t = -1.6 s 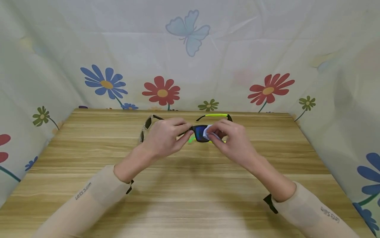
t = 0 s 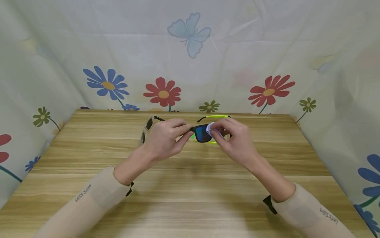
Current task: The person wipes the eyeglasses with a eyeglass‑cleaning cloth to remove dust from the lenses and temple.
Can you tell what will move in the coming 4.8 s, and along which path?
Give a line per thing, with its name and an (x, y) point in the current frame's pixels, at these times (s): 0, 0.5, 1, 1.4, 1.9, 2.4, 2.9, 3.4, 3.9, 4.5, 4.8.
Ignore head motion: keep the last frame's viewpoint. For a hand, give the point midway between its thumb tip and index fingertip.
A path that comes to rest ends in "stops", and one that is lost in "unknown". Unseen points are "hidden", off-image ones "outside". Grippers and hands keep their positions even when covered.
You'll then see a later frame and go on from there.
light blue cleaning cloth: (211, 129) (207, 134) (201, 139) (211, 134) (219, 131) (224, 133) (218, 132) (224, 131) (225, 133) (219, 136) (219, 135)
left hand: (196, 132) (196, 132) (197, 131) (194, 127) (194, 126) (191, 125) (196, 130) (194, 128) (193, 127) (195, 129) (197, 131)
right hand: (213, 131) (210, 136) (205, 143) (213, 138) (221, 132) (224, 131) (220, 131) (224, 127) (225, 129) (220, 132) (219, 131)

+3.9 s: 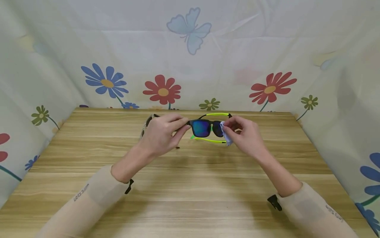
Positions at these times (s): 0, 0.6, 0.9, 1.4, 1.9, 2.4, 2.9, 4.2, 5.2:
black sunglasses with green temples: (210, 129) (211, 131) (212, 135) (210, 141) (210, 143) (209, 140) (211, 137) (213, 134) (217, 135)
light blue cleaning cloth: (226, 132) (220, 134) (220, 133) (220, 142) (220, 149) (218, 148) (216, 146) (211, 138) (206, 139)
left hand: (193, 125) (195, 127) (197, 129) (198, 132) (198, 134) (191, 129) (196, 133) (197, 134) (202, 136)
right hand: (225, 127) (220, 130) (220, 129) (217, 139) (216, 145) (216, 145) (217, 145) (212, 139) (205, 138)

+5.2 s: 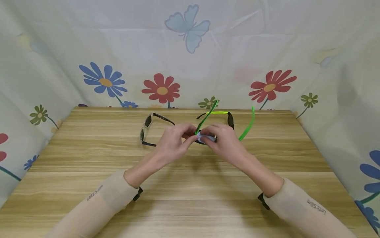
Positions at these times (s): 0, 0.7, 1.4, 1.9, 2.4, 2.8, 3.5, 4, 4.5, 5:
black sunglasses with green temples: (216, 134) (215, 136) (216, 137) (216, 137) (217, 137) (213, 135) (208, 133) stops
light blue cleaning cloth: (205, 138) (201, 140) (203, 138) (209, 142) (210, 138) (208, 134) (212, 135) stops
right hand: (203, 137) (203, 142) (205, 139) (201, 142) (203, 138) (208, 133) (212, 136) stops

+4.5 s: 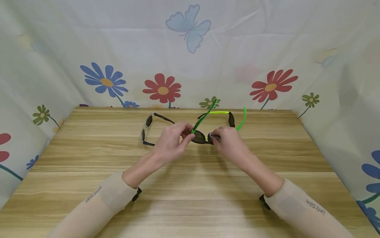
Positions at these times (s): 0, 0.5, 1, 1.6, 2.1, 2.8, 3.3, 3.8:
black sunglasses with green temples: (210, 134) (210, 134) (210, 135) (210, 134) (206, 132) (200, 133) stops
light blue cleaning cloth: (213, 136) (214, 137) (216, 139) (214, 138) (213, 136) (215, 135) (214, 141) (211, 145)
left hand: (197, 134) (197, 133) (197, 133) (197, 133) (193, 131) (185, 126) (183, 125) (182, 124)
right hand: (213, 137) (215, 138) (220, 140) (212, 138) (215, 136) (218, 137) (219, 142) (219, 143)

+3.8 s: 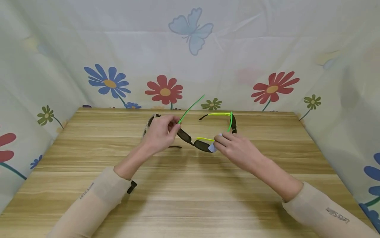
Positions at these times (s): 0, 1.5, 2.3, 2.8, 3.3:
light blue cleaning cloth: (213, 146) (207, 157) (205, 159) (204, 160) (208, 159)
left hand: (184, 125) (193, 141) (192, 145) stops
right hand: (221, 144) (212, 156) (209, 159) (207, 162) (212, 160)

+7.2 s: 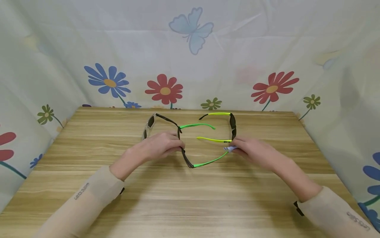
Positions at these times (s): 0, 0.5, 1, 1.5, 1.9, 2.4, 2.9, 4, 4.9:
black sunglasses with green temples: (195, 146) (197, 151) (204, 160) (209, 164) (209, 162) (203, 158) (202, 155) (210, 162) (205, 155)
light blue cleaning cloth: (230, 149) (226, 135) (214, 135) (203, 138) (205, 137) (219, 136) (224, 129) (204, 137) (221, 133)
left hand: (186, 149) (189, 153) (196, 160) (200, 161) (200, 161) (194, 158) (194, 156) (201, 160) (196, 155)
right hand: (232, 151) (226, 139) (213, 137) (206, 139) (210, 137) (223, 139) (225, 132) (207, 138) (224, 136)

